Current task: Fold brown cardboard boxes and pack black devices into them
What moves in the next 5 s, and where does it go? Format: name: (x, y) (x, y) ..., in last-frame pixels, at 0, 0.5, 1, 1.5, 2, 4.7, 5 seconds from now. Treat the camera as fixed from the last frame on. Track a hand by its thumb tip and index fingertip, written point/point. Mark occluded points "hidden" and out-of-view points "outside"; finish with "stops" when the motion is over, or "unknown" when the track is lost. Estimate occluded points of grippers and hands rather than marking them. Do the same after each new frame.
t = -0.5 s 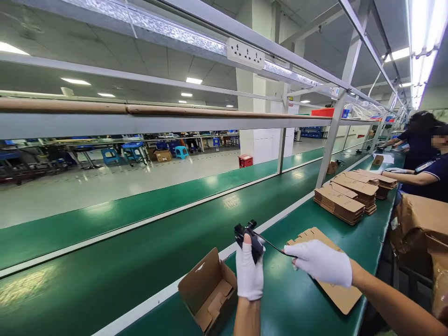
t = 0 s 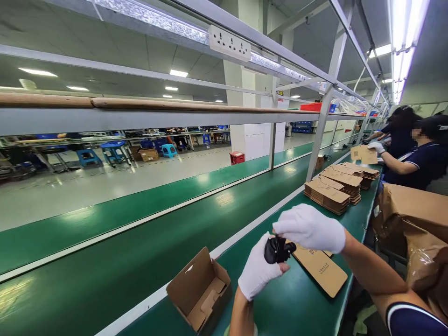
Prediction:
black pump with cable: (278, 249) (214, 258) (167, 291) (177, 321) hidden (160, 244) (175, 244)
brown cardboard box: (200, 292) (200, 292) (200, 292) (200, 292) (200, 292) (167, 237) (173, 238)
left hand: (290, 266)/(280, 241) (260, 247)/(261, 228) (238, 274)/(261, 244) (264, 288)/(273, 254) (262, 268)/(265, 246) (274, 268)/(269, 246) (250, 265)/(247, 247)
right hand: (280, 232)/(275, 236) (270, 235)/(258, 228) (238, 229)/(244, 232) (235, 246)/(240, 248) (245, 237)/(249, 240) (210, 234)/(205, 233) (254, 221)/(253, 213)

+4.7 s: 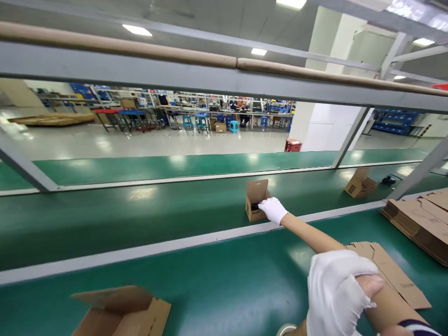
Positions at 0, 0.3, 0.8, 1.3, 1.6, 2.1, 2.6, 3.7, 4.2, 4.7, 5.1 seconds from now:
black pump with cable: (256, 206) (269, 211) stops
brown cardboard box: (257, 202) (269, 206) stops
brown cardboard box: (389, 275) (389, 275) (419, 307) outside hidden outside (423, 323) (378, 314) (368, 305) (321, 256) (295, 259)
left hand: (401, 305)/(381, 268) (356, 277)/(352, 254) (362, 267)/(358, 250) (398, 299)/(346, 238) (363, 265)/(326, 223) (356, 263)/(320, 224) (355, 284)/(345, 254) (368, 304)/(359, 276) (351, 271)/(334, 246) (306, 234)/(290, 211) (290, 233)/(292, 227)
right hand: (268, 211)/(263, 209) (313, 219)/(313, 211) (383, 254)/(392, 260) (384, 233)/(371, 227) (413, 239)/(388, 220) (352, 262)/(347, 241) (377, 265)/(363, 258) (363, 284)/(338, 256) (371, 273)/(360, 245) (353, 255)/(335, 249) (313, 213)/(305, 212)

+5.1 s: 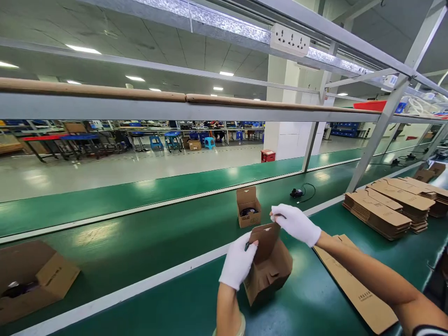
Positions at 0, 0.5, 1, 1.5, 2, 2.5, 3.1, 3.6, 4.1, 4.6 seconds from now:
brown cardboard box: (267, 264) (244, 275) stops
black pump with cable: (297, 193) (289, 194) (281, 194) (300, 225) (342, 300) (265, 239) (332, 243) (248, 234) hidden (283, 252)
left hand: (258, 240)/(261, 233) (261, 250)/(260, 236) unknown
right hand: (277, 216)/(271, 217) (291, 200)/(293, 196) (281, 196)/(284, 196) (315, 232)/(313, 229) (275, 225)/(275, 233) (318, 292)/(307, 294) (298, 224)/(292, 227) (314, 312)/(302, 302) (310, 280)/(309, 282) (287, 228)/(276, 230)

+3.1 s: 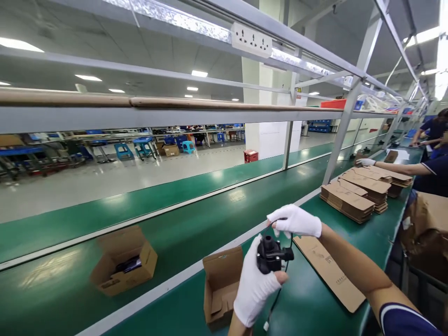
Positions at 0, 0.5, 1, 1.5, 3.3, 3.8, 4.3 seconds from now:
brown cardboard box: (223, 287) (223, 287) (223, 287) (223, 287) (183, 299) (184, 256) (172, 233)
black pump with cable: (272, 255) (205, 251) (201, 264) (214, 272) outside (168, 271) (175, 235)
left hand: (289, 274)/(276, 245) (213, 242)/(217, 231) (231, 250)/(231, 233) (230, 265)/(243, 244) unknown
right hand: (272, 225)/(267, 229) (293, 310)/(282, 302) (281, 282)/(281, 284) (263, 231)/(253, 233) (225, 298)/(222, 286) (229, 254)/(232, 251) (263, 217)/(264, 212)

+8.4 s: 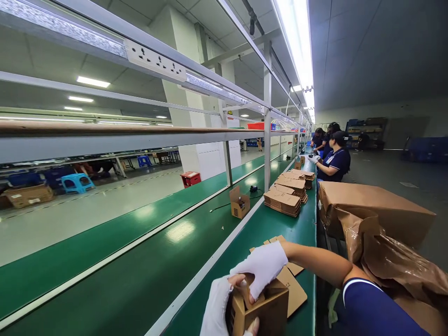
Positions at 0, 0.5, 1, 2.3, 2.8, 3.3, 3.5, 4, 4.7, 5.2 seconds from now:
brown cardboard box: (260, 308) (219, 300) (208, 278) outside stops
black pump with cable: (253, 189) (253, 189) (253, 189) (253, 189) (234, 198) (214, 208) (190, 221) hidden hidden hidden
right hand: (251, 306)/(238, 288) (249, 330)/(228, 308) (227, 282)/(227, 286) (232, 217)/(235, 215) (224, 212)/(225, 208) (228, 214)/(227, 214) (228, 228)/(225, 227) (216, 314)/(198, 310) (200, 246)/(196, 252) (221, 265)/(208, 275)

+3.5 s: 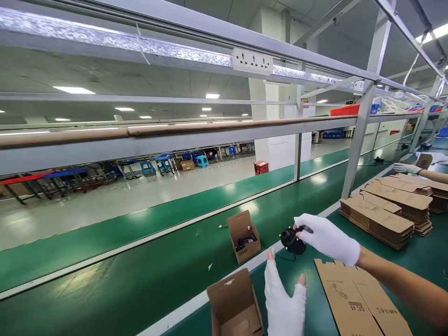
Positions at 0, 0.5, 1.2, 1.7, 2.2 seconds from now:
black pump with cable: (293, 241) hidden hidden hidden (213, 316)
left hand: (296, 273)/(269, 253) (246, 321)/(241, 283) outside/(286, 303) (269, 288)/(274, 275) (232, 273)/(237, 268)
right hand: (299, 232)/(296, 231) (287, 332)/(267, 307) (275, 245)/(269, 247) (290, 271)/(276, 272) outside

